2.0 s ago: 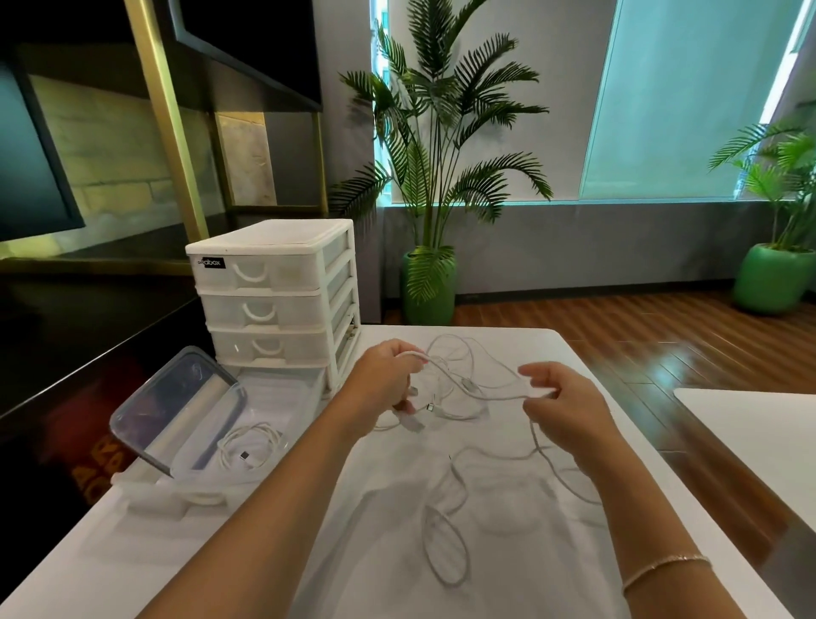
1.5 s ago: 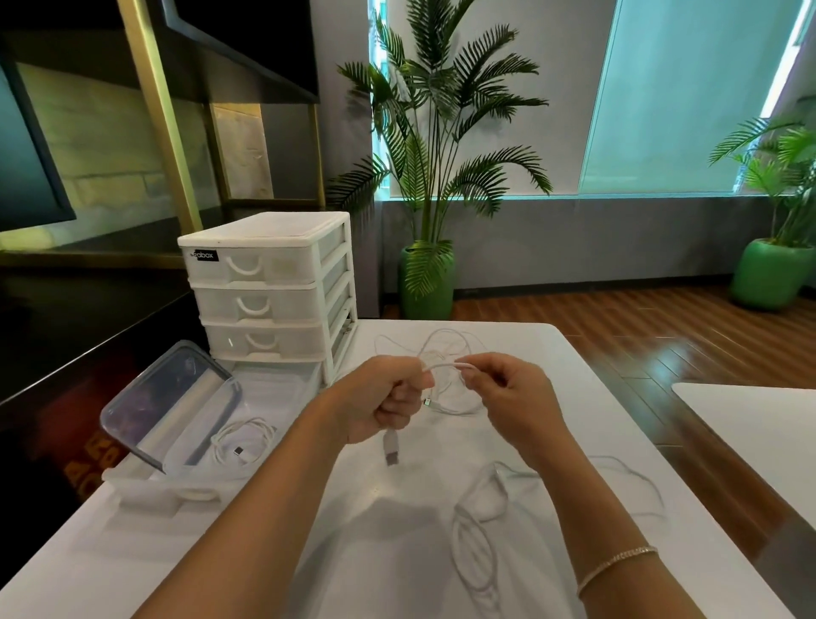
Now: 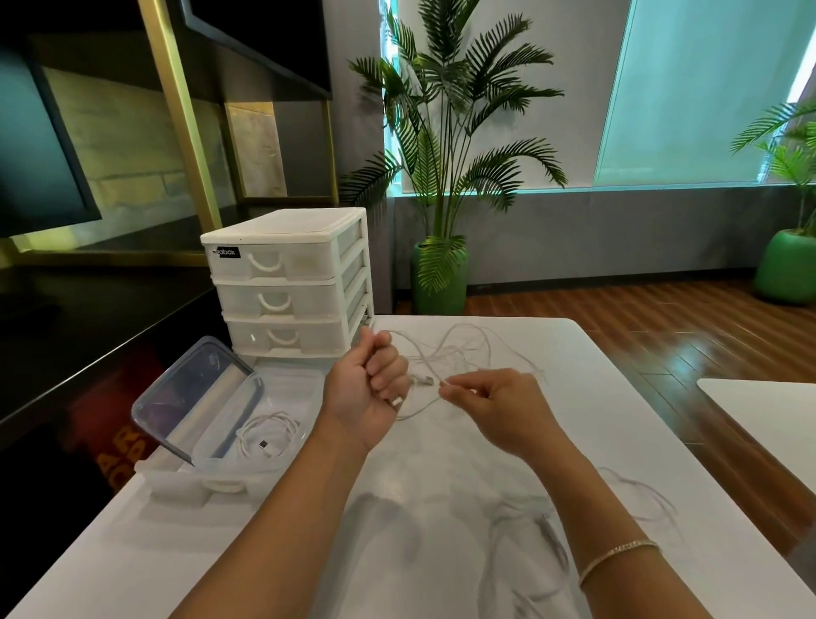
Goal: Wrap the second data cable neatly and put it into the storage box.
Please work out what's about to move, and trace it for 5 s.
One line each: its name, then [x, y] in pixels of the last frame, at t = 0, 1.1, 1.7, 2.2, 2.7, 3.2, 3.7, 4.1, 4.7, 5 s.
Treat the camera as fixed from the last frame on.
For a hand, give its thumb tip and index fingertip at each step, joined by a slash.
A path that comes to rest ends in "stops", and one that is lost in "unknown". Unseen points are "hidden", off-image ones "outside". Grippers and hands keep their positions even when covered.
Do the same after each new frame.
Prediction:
white USB data cable: [440, 383] [503, 429] [464, 364] [486, 288] [514, 306] [499, 376] [489, 442] [478, 424] [477, 424] [477, 457]
left hand: [370, 327]/[387, 341] [458, 341]/[442, 323] [407, 267]/[397, 277] [271, 247]/[264, 260] [311, 246]/[307, 270] [395, 272]/[390, 317] [424, 319]/[437, 364] [440, 343]/[458, 372] [397, 324]/[434, 322] [397, 325]/[430, 322]
right hand: [439, 382]/[439, 376] [478, 409]/[481, 366] [470, 404]/[475, 424] [607, 304]/[611, 324] [627, 267]/[612, 272] [508, 354]/[482, 338] [457, 340]/[447, 357] [475, 336]/[458, 352] [456, 345]/[446, 359] [434, 394]/[434, 389]

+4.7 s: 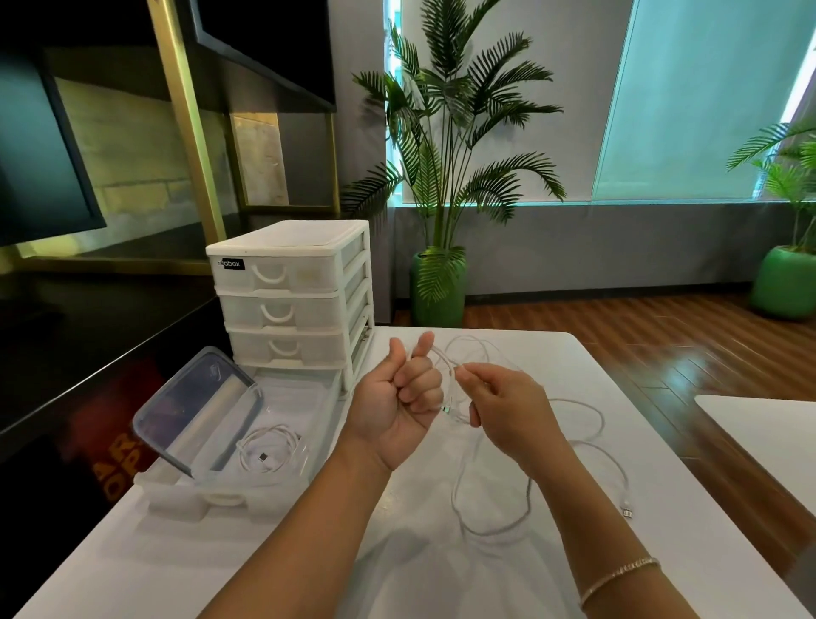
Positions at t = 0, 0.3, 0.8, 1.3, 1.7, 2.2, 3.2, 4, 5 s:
white USB data cable: [478, 440] [478, 473] [444, 416] [463, 390] [473, 392] [484, 398] [442, 420] [469, 401] [431, 417]
left hand: [401, 339]/[437, 338] [400, 340]/[432, 337] [444, 357]/[451, 338] [454, 373]/[496, 403] [453, 378]/[457, 406] [447, 355]/[459, 390] [445, 353]/[468, 376] [462, 379]/[471, 421] [398, 336]/[435, 338]
right hand: [458, 361]/[448, 374] [436, 410]/[436, 404] [440, 415]/[443, 433] [490, 342]/[480, 370] [491, 345]/[477, 369] [485, 347]/[466, 371] [439, 416]/[441, 425] [487, 348]/[487, 364] [430, 434]/[418, 418]

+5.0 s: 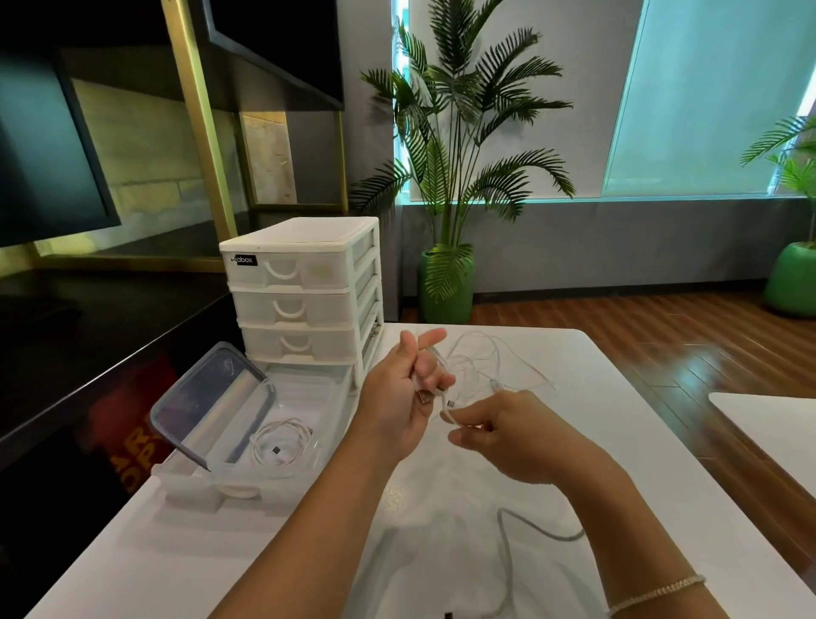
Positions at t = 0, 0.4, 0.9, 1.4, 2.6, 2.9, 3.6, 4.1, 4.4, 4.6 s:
white USB data cable: [444, 411] [462, 422] [478, 410] [492, 417] [495, 417] [475, 388] [472, 383] [475, 387] stops
left hand: [410, 330]/[448, 333] [459, 356]/[474, 373] [479, 375]/[492, 430] [476, 376]/[493, 413] [497, 374]/[496, 380] [460, 347]/[463, 364] [465, 341]/[476, 354] [469, 363]/[489, 346] [464, 373]/[487, 346] [462, 373]/[481, 355]
right hand: [442, 428]/[430, 412] [454, 416]/[465, 425] [478, 366]/[487, 377] [487, 350]/[481, 374] [492, 345]/[495, 358] [466, 379]/[482, 353] [468, 360]/[475, 383] [487, 342]/[502, 384] [483, 357]/[495, 390] [484, 370]/[504, 396]

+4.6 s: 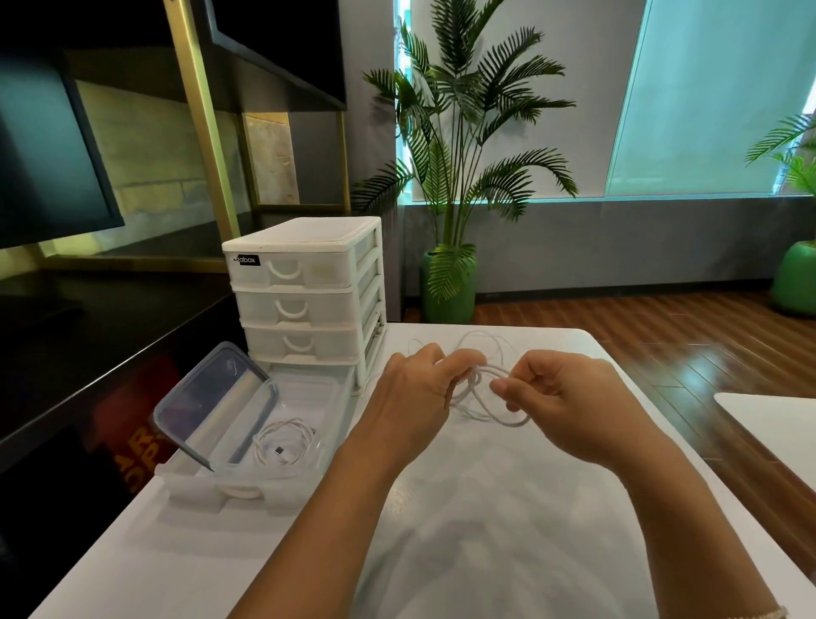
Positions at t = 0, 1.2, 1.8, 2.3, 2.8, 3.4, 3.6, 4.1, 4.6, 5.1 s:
white USB data cable: [478, 391] [482, 401] [518, 420] [503, 405] [489, 405] [491, 400] [485, 400] [471, 389] stops
left hand: [465, 372]/[484, 354] [473, 362]/[499, 375] [531, 397]/[548, 344] [511, 370]/[506, 352] [479, 347]/[484, 359] [467, 344]/[485, 383] [467, 352]/[490, 377] [462, 350]/[484, 355] [469, 361]/[471, 344] [458, 350]/[454, 337]
right hand: [488, 370]/[508, 396] [536, 323]/[524, 350] [543, 343]/[515, 367] [522, 354]/[499, 376] [486, 387]/[479, 389] [489, 377]/[496, 362] [487, 380]/[507, 369] [479, 380]/[482, 372] [491, 349]/[504, 395] [500, 344]/[501, 372]

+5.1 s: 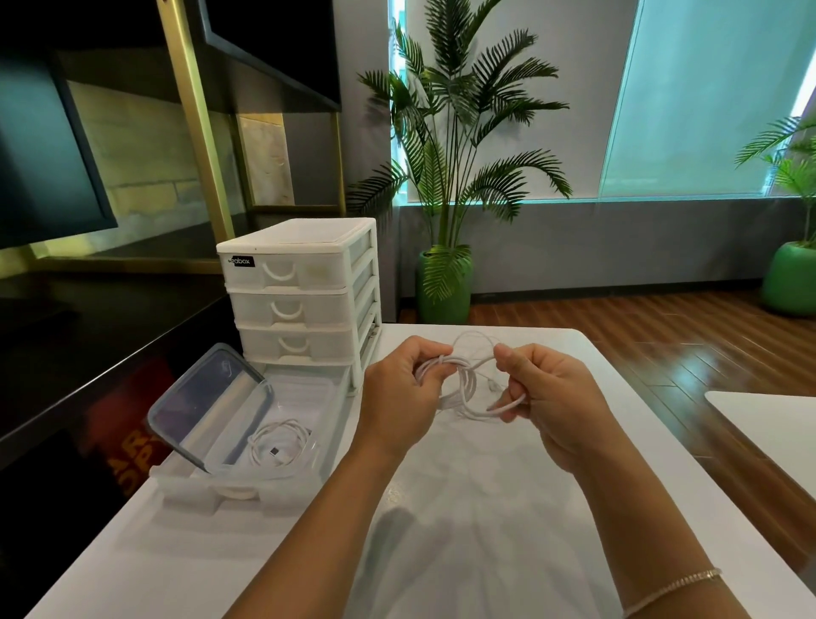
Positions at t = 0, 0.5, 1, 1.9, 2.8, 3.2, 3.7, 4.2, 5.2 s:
white USB data cable: [462, 385] [476, 389] [490, 416] [484, 418] [463, 394] [466, 396] [478, 417] [465, 404] [474, 419]
left hand: [452, 350]/[448, 337] [463, 358]/[461, 360] [482, 397]/[481, 384] [492, 388]/[491, 373] [460, 362]/[462, 368] [476, 360]/[461, 356] [481, 383]/[485, 377] [462, 377]/[473, 361] [494, 394]/[487, 387]
right hand: [493, 343]/[494, 371] [523, 340]/[506, 360] [516, 352]/[500, 375] [491, 359]/[485, 383] [466, 394]/[468, 378] [473, 374]/[470, 403] [490, 420]/[495, 434] [489, 382]/[495, 401] [502, 363]/[495, 392]

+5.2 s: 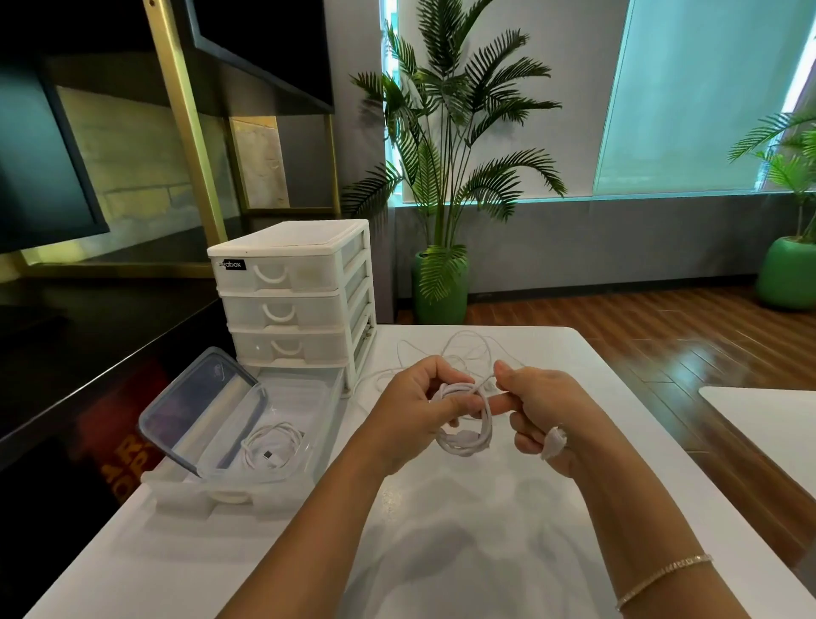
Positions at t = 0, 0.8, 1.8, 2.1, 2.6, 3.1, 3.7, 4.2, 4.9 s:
white USB data cable: [467, 419] [462, 397] [456, 395] [457, 391] [446, 399] [449, 420] [438, 391] [427, 388] [445, 390]
left hand: [486, 393]/[479, 387] [451, 361]/[458, 362] [458, 378]/[451, 370] [462, 376]/[451, 364] [441, 376]/[442, 370] [463, 408]/[442, 394] [436, 363]/[423, 366] [427, 359]/[410, 356] [445, 362]/[452, 369]
right hand: [494, 363]/[487, 392] [485, 412]/[487, 395] [459, 379]/[462, 363] [460, 378]/[459, 394] [483, 374]/[482, 397] [488, 358]/[479, 380] [459, 376]/[457, 390] [425, 388]/[428, 379] [456, 375]/[454, 368]

